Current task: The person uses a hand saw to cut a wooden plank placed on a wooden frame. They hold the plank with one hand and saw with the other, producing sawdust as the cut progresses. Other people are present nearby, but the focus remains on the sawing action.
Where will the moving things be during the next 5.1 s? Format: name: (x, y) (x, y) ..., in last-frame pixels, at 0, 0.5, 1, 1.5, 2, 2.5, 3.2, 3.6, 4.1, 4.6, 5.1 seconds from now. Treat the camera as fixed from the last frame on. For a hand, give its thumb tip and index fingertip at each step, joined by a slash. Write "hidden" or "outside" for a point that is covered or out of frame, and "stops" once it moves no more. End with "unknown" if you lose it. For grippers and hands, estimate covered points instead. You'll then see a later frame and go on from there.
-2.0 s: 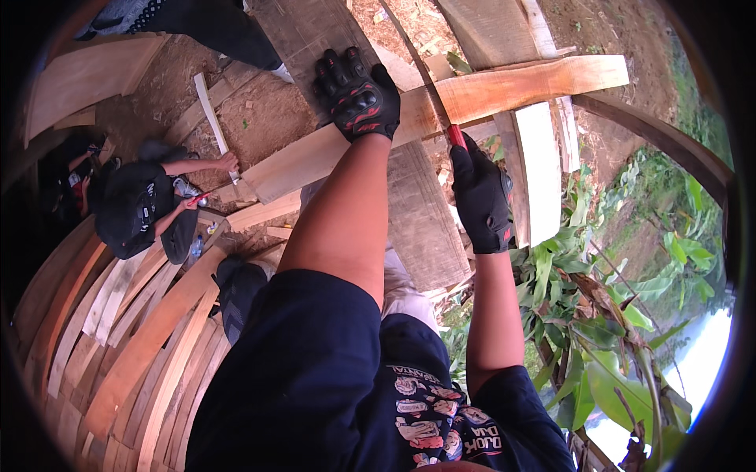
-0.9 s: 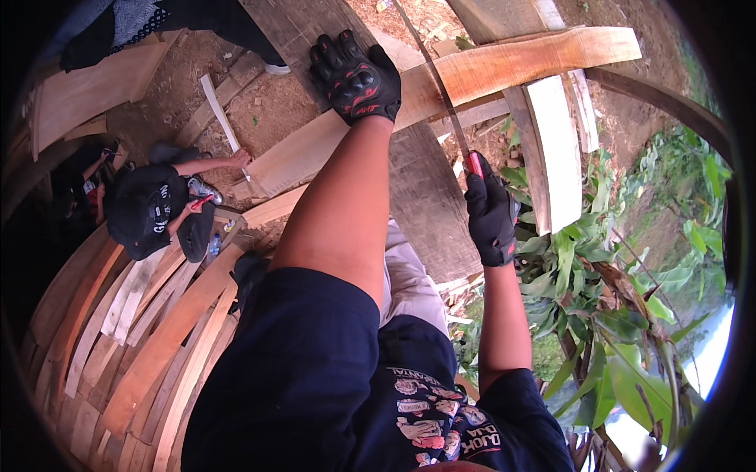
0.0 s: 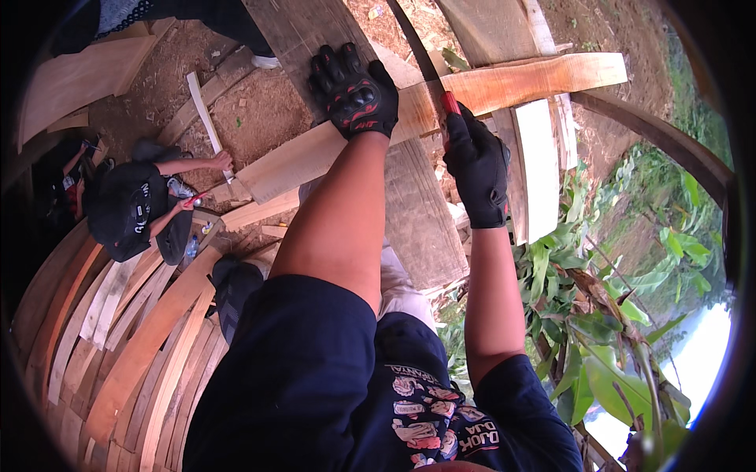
hand saw with red handle: (433, 79) (432, 85) (449, 143) (456, 169) (455, 170) (452, 173) (443, 173) (445, 174) (444, 154) (451, 163) (458, 146)
long curved orange-brown wooden plank: (425, 105) (426, 104) (429, 101) (425, 101) (425, 101) (423, 103) (401, 104) (390, 95) stops
left hand: (376, 63)/(345, 45) (376, 63)/(345, 45) (372, 61)/(346, 44) (371, 61)/(344, 41) (370, 63)/(344, 43) (369, 65)/(342, 45) (358, 66)/(332, 46) (353, 61)/(324, 42) (354, 62)/(323, 44) (356, 62)/(328, 43) (356, 59)/(327, 39)
right hand: (453, 115)/(453, 109) (451, 123)/(453, 118) (465, 191)/(465, 174) (472, 225)/(472, 207) (471, 225)/(470, 208) (467, 226)/(465, 208) (457, 228)/(462, 207) (453, 225)/(456, 204) (454, 204)/(457, 182) (448, 250)/(470, 201) (446, 227)/(471, 188)

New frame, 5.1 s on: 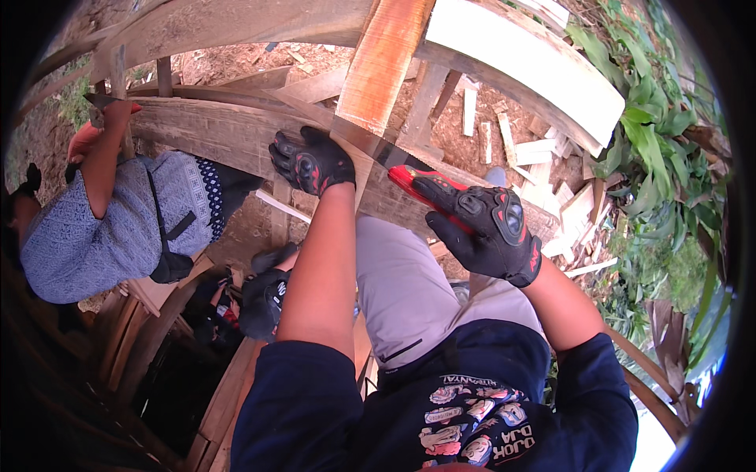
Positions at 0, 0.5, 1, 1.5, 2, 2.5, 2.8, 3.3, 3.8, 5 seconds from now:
hand saw with red handle: (380, 151) (401, 156) (347, 129) (420, 153) (415, 157) (418, 154) (422, 147) (376, 127) (371, 133) (436, 162)
long curved orange-brown wooden plank: (358, 127) (360, 124) (361, 121) (356, 126) (333, 136) (326, 134) (326, 128) (337, 133) (342, 132) (351, 129)
left hand: (305, 129)/(277, 135) (306, 129)/(279, 137) (305, 128)/(278, 133) (303, 132)/(276, 138) (290, 130)/(267, 139) (291, 133)/(267, 141) (291, 132)/(266, 140) (290, 139)/(269, 145) (297, 134)/(270, 141) (303, 136)/(274, 143)
right hand: (442, 225)/(420, 179) (471, 235)/(457, 197) (413, 174)/(387, 134) (485, 213)/(469, 183) (477, 213)/(466, 187) (463, 214)/(454, 184) (468, 203)/(458, 173) (435, 187)/(416, 148) (430, 192)/(413, 157) (500, 220)/(489, 189)

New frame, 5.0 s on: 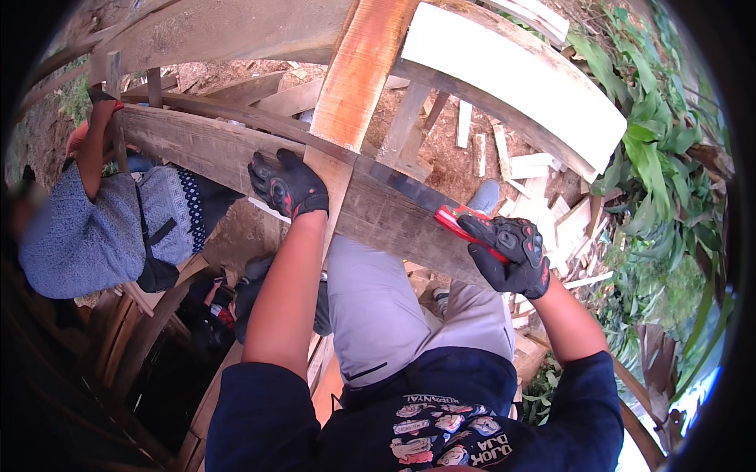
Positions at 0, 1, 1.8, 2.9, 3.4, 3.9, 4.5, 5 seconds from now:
hand saw with red handle: (410, 188) (392, 180) (369, 176) (345, 256) (376, 191) (343, 169) (314, 173) (326, 173)
long curved orange-brown wooden plank: (333, 144) (337, 143) (342, 143) (381, 87) (391, 97) (393, 116) (385, 125) (378, 123)
left hand: (283, 151)/(256, 157) (281, 146)/(254, 152) (288, 149)/(261, 153) (376, 149)/(345, 137) (369, 151)/(365, 145) (378, 161)/(371, 152) (373, 158)/(372, 149) (369, 154)/(368, 149)
right hand: (477, 250)/(464, 219) (460, 238)/(443, 208) (441, 228)/(426, 195) (444, 346)/(449, 292) (458, 266)/(464, 204) (423, 230)/(421, 174) (383, 210)/(372, 164) (407, 216)/(390, 175)

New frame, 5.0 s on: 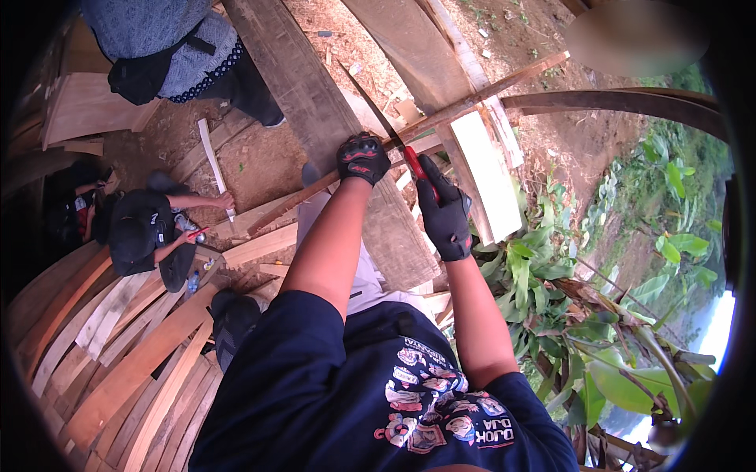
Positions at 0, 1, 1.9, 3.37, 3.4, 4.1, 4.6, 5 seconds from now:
hand saw with red handle: (395, 136) (455, 231) (384, 112) (480, 320) (479, 319) (483, 310) (473, 298) (457, 237)
long curved orange-brown wooden plank: (396, 139) (403, 130) (396, 136) (414, 138) (411, 136) (387, 108) stops
left hand: (377, 151)/(373, 148) (382, 148)/(370, 137) (383, 150)/(376, 144) (388, 172)/(351, 139) (379, 174)/(339, 143) (311, 154)/(302, 141) (311, 163)/(304, 147) (336, 147)/(332, 125)
right hand: (422, 183)/(423, 161) (483, 309)/(489, 283) (411, 151)/(413, 132) (483, 363)/(492, 346) (482, 362)/(491, 345) (485, 357)/(495, 339) (474, 351)/(480, 334) (467, 304)/(485, 275)

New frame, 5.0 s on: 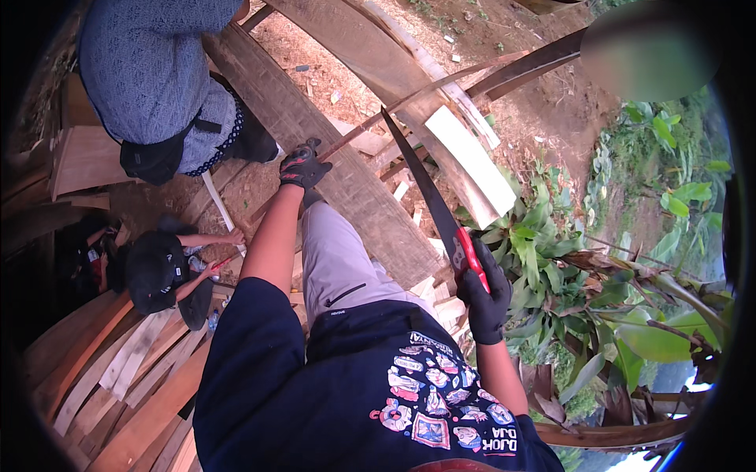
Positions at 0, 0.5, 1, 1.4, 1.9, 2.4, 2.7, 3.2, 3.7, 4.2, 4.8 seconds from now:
hand saw with red handle: (441, 212) (394, 137) (356, 101) (349, 107) (371, 142) (411, 202) (394, 164) (387, 164) (383, 157) (381, 152) (388, 150)
long curved orange-brown wooden plank: (364, 125) (355, 127) (354, 132) (349, 133) (356, 132) stops
left hand: (325, 164)/(318, 146) (326, 152)/(319, 145) (340, 152)/(326, 144) (340, 151)/(326, 145) (339, 153)/(326, 147) (342, 152)/(323, 144) (338, 150)/(323, 129) (335, 120)/(327, 127) stops
right hand: (465, 272)/(477, 243) (435, 169)/(434, 157) (384, 131)/(388, 116) (377, 137)/(379, 124) (397, 184)/(399, 163) (443, 262)/(447, 237) (428, 215)/(432, 192) (421, 214)/(422, 188) (420, 204)/(420, 179) (418, 189)/(414, 167) (422, 189)/(422, 170)

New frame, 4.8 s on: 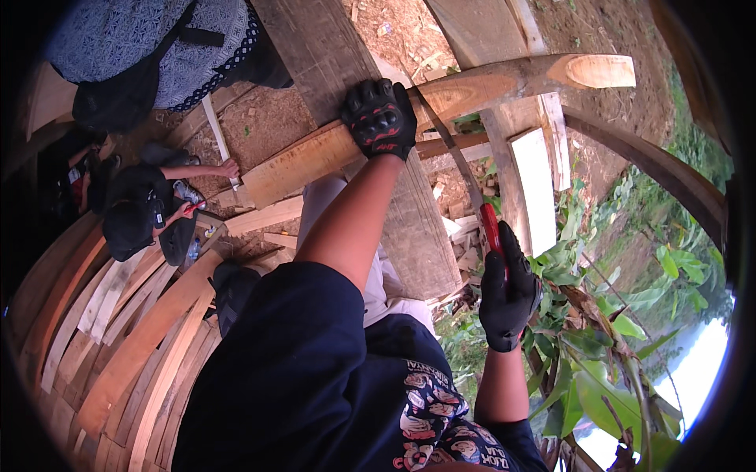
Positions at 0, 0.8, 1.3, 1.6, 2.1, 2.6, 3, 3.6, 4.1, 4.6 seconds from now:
hand saw with red handle: (469, 179) (468, 167) (433, 153) (453, 142) (464, 131) (447, 151) (443, 160) (432, 149) (435, 154) (442, 164)
long curved orange-brown wooden plank: (423, 105) (422, 105) (424, 106) (423, 106) (421, 104) (418, 103) (396, 95) (388, 96) (392, 104) (392, 102)
left hand: (400, 89)/(386, 90) (390, 79)/(376, 86) (398, 83)/(383, 87) (395, 82)/(381, 86) (394, 81)/(381, 87) (388, 79)/(374, 84) (378, 73)/(357, 76) (371, 72)/(354, 73) (383, 84)/(367, 83) (387, 80)/(365, 78)
right hand: (492, 257)/(500, 228) (491, 244)/(502, 212) (447, 233)/(458, 197) (487, 205)/(494, 176) (497, 191)/(501, 163) (463, 216)/(474, 187) (453, 217)/(465, 195) (441, 206)/(454, 181) (445, 212)/(457, 188) (447, 224)/(462, 201)

